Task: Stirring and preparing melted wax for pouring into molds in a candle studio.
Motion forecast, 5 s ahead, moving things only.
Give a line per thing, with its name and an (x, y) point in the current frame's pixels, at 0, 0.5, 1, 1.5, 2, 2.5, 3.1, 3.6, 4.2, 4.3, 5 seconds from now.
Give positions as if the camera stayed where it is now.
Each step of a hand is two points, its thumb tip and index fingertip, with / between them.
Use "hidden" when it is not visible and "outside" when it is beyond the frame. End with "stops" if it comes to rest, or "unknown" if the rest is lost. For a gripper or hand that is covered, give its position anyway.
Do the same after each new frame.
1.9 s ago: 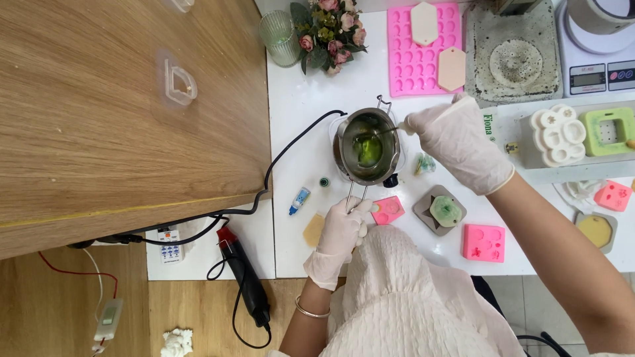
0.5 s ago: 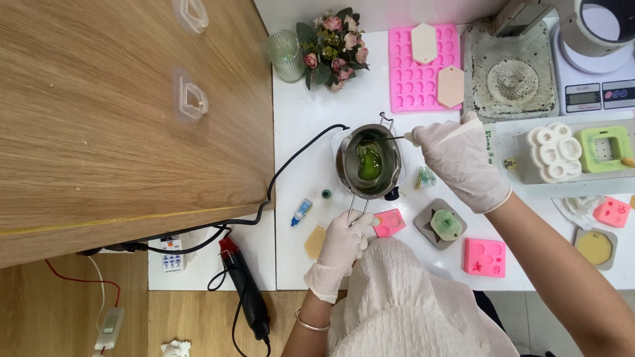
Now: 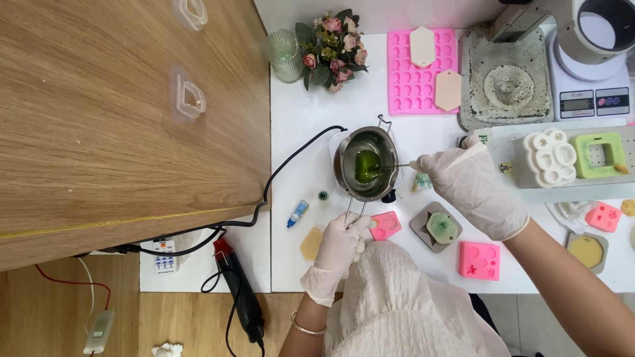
gold stirring spoon with white handle: (402, 166) (402, 147) (399, 143) (398, 170) (399, 154) (400, 142) (400, 155) (402, 161) (396, 142) (398, 150) (394, 143)
right hand: (425, 166)/(429, 168) (424, 151)/(423, 152) (430, 149)/(422, 148) (434, 176)/(421, 172) (428, 161)/(418, 159) (427, 149)/(422, 149) (434, 166)/(419, 164) (427, 167)/(422, 166) (418, 149)/(417, 148) (417, 156)/(419, 157) (414, 148)/(419, 149)

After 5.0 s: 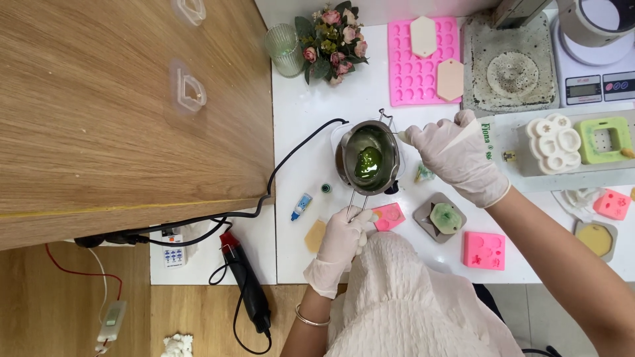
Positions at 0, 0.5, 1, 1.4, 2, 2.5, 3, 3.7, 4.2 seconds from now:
gold stirring spoon with white handle: (395, 134) (404, 139) (405, 165) (397, 134) (400, 149) (391, 154) (388, 159) (398, 141) (401, 162)
right hand: (415, 138)/(420, 139) (433, 142)/(427, 142) (430, 165)/(422, 165) (417, 141)/(420, 141) (424, 158)/(417, 159) (413, 161)/(409, 166) (407, 161)/(406, 175) (421, 148)/(423, 150) (423, 164)/(423, 166)

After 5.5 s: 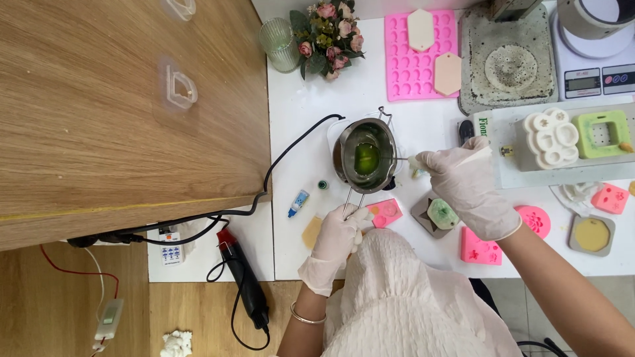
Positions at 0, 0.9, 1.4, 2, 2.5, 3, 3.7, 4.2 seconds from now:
gold stirring spoon with white handle: (399, 159) (398, 164) (399, 143) (393, 134) (394, 136) (395, 165) (396, 165) (393, 136)
right hand: (430, 162)/(418, 162) (424, 165)/(424, 170) (429, 154)/(417, 151) (417, 142)/(413, 139) (422, 144)/(417, 146) (418, 164)/(420, 167) (425, 169)/(418, 167) (415, 143)/(413, 140)

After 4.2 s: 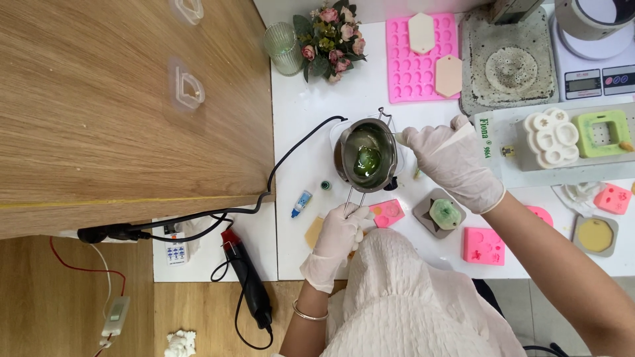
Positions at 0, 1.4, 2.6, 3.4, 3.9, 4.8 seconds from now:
gold stirring spoon with white handle: (393, 135) (393, 132) (391, 154) (389, 162) (384, 171) (398, 144)
right hand: (414, 142)/(413, 139) (424, 142)/(416, 138) (410, 159)/(408, 162) (403, 169)/(407, 185) (400, 175)/(404, 188) (418, 151)/(415, 154)

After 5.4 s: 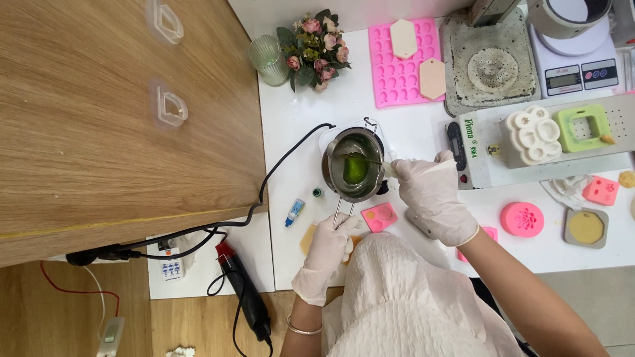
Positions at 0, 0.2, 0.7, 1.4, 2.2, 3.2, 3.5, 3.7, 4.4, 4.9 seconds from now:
steel melting pot with wire handle: (356, 165) (356, 164) (355, 166) (355, 167) (381, 181) (377, 186) stops
gold stirring spoon with white handle: (377, 163) (384, 152) (380, 151) (379, 143) (409, 158) (408, 178) (411, 166) (408, 157) (408, 161) (406, 177)
left hand: (354, 218)/(358, 229) (354, 217)/(359, 227) (354, 218)/(358, 229) (353, 221)/(360, 230) (369, 228)/(363, 241) (363, 229)/(352, 244) stops
right hand: (407, 170)/(397, 171) (410, 169)/(401, 168) (403, 158)/(402, 164) (397, 149)/(401, 151) (434, 164)/(436, 170) (431, 184)/(427, 185) (441, 175)/(434, 177) (440, 166)/(432, 167) (433, 169)/(431, 169) (434, 179)/(434, 178)

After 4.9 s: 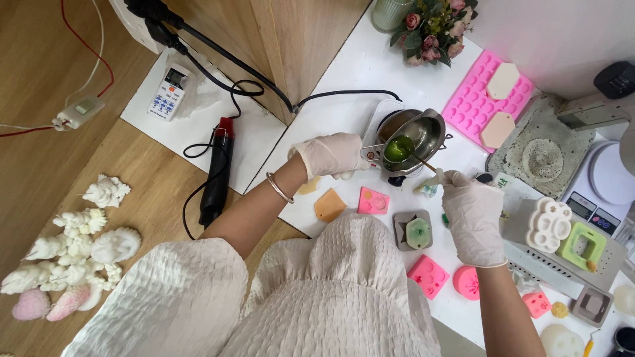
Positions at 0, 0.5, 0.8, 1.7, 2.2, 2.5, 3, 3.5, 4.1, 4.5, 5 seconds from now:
gold stirring spoon with white handle: (426, 164) (444, 153) (432, 160) (438, 159) (438, 158) (421, 163) (440, 156) (436, 159) (435, 161) (417, 166) (433, 159)
right hand: (448, 178)/(444, 181) (462, 173)/(449, 176) (453, 177)/(445, 179) (452, 177)/(450, 182) (453, 178)/(455, 186) (440, 178)/(444, 188) (452, 171)/(453, 184) (451, 176)/(451, 183) (449, 180)/(451, 184) (440, 179)/(440, 186) (448, 174)/(446, 185)

